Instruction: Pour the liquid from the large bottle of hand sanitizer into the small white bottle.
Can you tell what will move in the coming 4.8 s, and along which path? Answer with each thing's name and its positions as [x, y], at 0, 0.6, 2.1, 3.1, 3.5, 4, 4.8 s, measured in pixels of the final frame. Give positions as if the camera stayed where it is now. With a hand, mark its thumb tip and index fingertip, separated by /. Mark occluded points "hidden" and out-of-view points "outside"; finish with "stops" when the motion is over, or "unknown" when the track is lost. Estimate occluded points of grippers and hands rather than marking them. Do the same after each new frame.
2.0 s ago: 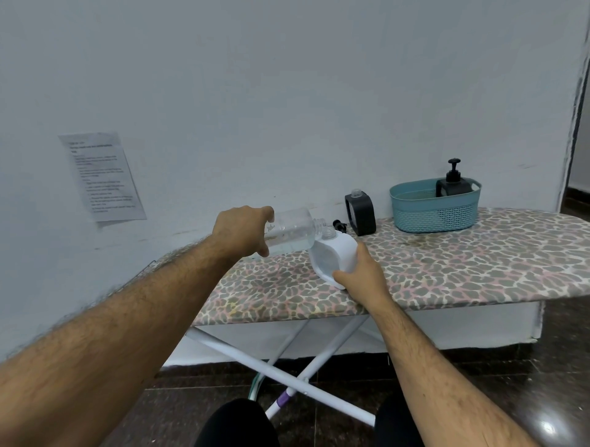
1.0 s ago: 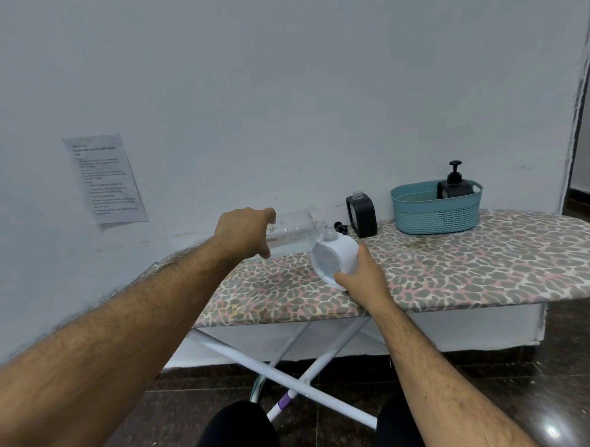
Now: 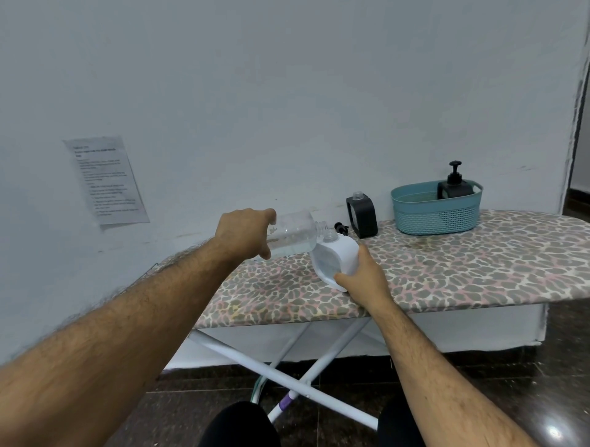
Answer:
large clear sanitizer bottle: [282, 235] [282, 235] [281, 250] [213, 250] [201, 253] stops
small white bottle: [336, 261] [336, 260] [336, 260] [320, 261] [314, 260] stops
left hand: [270, 252]/[270, 217] [270, 251]/[271, 217] [284, 273]/[267, 243] [225, 255]/[206, 246] [212, 258]/[193, 253] [218, 264]/[185, 254] [253, 265]/[249, 253]
right hand: [336, 276]/[351, 247] [336, 275]/[353, 246] [336, 276]/[350, 247] [323, 270]/[334, 248] [317, 268]/[328, 248] [317, 268]/[326, 248] [318, 268]/[331, 242]

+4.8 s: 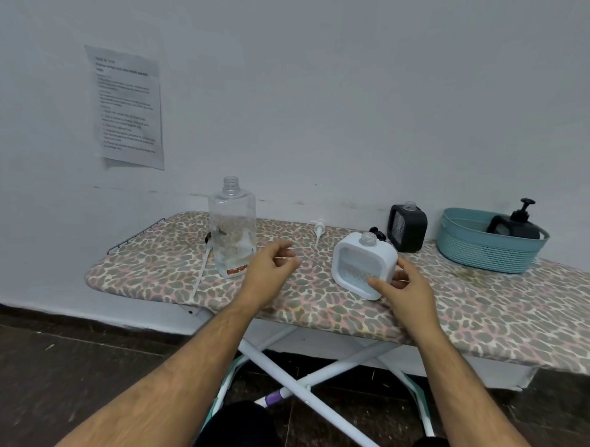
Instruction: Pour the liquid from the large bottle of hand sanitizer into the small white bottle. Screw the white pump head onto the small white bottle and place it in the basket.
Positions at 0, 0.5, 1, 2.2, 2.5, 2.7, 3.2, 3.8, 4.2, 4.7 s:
small white bottle: [363, 266] [362, 267] [332, 267] [301, 258] stops
white pump head: [319, 229] [319, 229] [319, 229] [317, 225] [315, 223] [314, 224] [321, 210] [321, 158] [309, 180] [300, 208]
left hand: [299, 256]/[293, 241] [353, 271]/[342, 238] [324, 272]/[316, 247] [290, 267]/[283, 246] [289, 267]/[282, 248] [288, 268]/[281, 247] [291, 269]/[281, 246] stops
right hand: [372, 279]/[388, 252] [376, 283]/[381, 253] [373, 265]/[373, 258] [319, 218]/[329, 233] [312, 222]/[324, 234] [314, 228]/[324, 235] [319, 220]/[323, 217] [318, 164]/[318, 157] [306, 186]/[307, 180] [297, 214]/[298, 207]

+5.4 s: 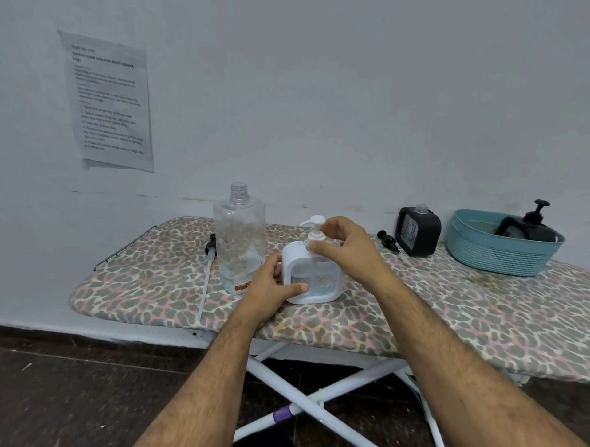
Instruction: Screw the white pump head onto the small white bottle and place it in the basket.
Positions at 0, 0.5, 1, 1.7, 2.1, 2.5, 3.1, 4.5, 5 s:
right hand: [311, 243]/[318, 226] [319, 233]/[329, 204] [319, 234]/[325, 203] [319, 235]/[327, 205] [320, 234]/[329, 204] [316, 235]/[323, 206] [319, 236]/[321, 209] [314, 244]/[316, 218] [309, 241]/[309, 235]

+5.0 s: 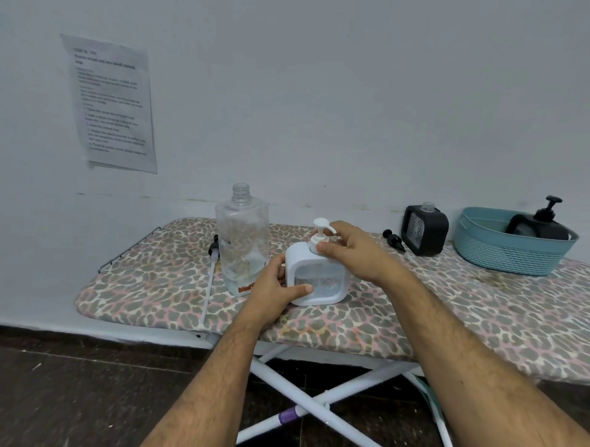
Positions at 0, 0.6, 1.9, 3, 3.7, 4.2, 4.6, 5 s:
small white bottle: [317, 274] [314, 273] [317, 274] [489, 241] [515, 209] [505, 222] stops
white pump head: [320, 234] [320, 233] [321, 238] [514, 202] [532, 176] [509, 197] [502, 201] [513, 203]
left hand: [311, 288]/[298, 258] [312, 289]/[296, 258] [311, 286]/[300, 252] [457, 257]/[441, 235] [499, 259]/[486, 220] [499, 272]/[498, 229] [497, 270]/[493, 228] [497, 270]/[491, 228]
right hand: [312, 242]/[313, 236] [316, 239]/[322, 237] [338, 275]/[336, 245] [506, 247]/[524, 232] [515, 204]/[543, 205] [496, 221]/[527, 219] [493, 228]/[522, 223] [499, 228]/[527, 226]

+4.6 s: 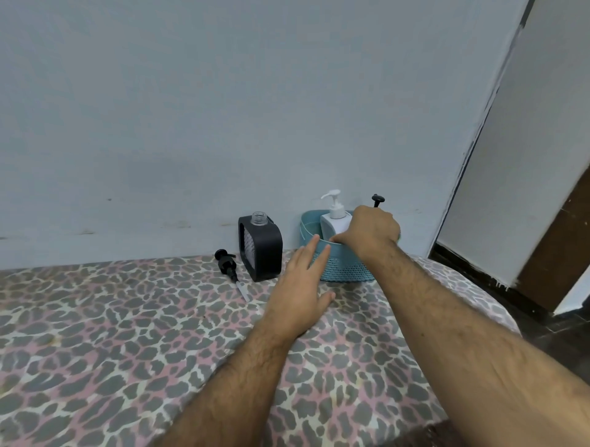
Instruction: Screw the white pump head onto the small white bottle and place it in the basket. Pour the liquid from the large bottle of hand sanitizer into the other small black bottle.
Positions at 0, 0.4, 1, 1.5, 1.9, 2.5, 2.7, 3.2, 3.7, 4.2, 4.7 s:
small white bottle: [335, 229] [338, 228] [339, 227] [339, 228] [341, 228] [346, 232] stops
white pump head: [336, 204] [345, 205] [347, 209] stops
small black bottle without pump: [260, 246] [260, 246] [260, 246] [260, 246] [260, 246] [260, 246] [260, 246] [267, 253] [185, 325] [117, 411] [122, 400]
left hand: [335, 288]/[326, 239] [335, 288]/[325, 239] [337, 288]/[326, 236] [334, 285]/[319, 235] [335, 286]/[323, 237] [218, 287]/[203, 250] [196, 294]/[178, 255] [162, 334]/[140, 282] [33, 422]/[4, 344] outside outside
right hand: [329, 237]/[354, 227] [335, 235]/[359, 231] [338, 236]/[359, 229] [338, 235]/[362, 223] [344, 220]/[364, 222] [274, 255]/[289, 251] [252, 258]/[287, 239] [252, 262]/[272, 255] [171, 354]/[197, 326] outside/[129, 398] outside/[141, 392]

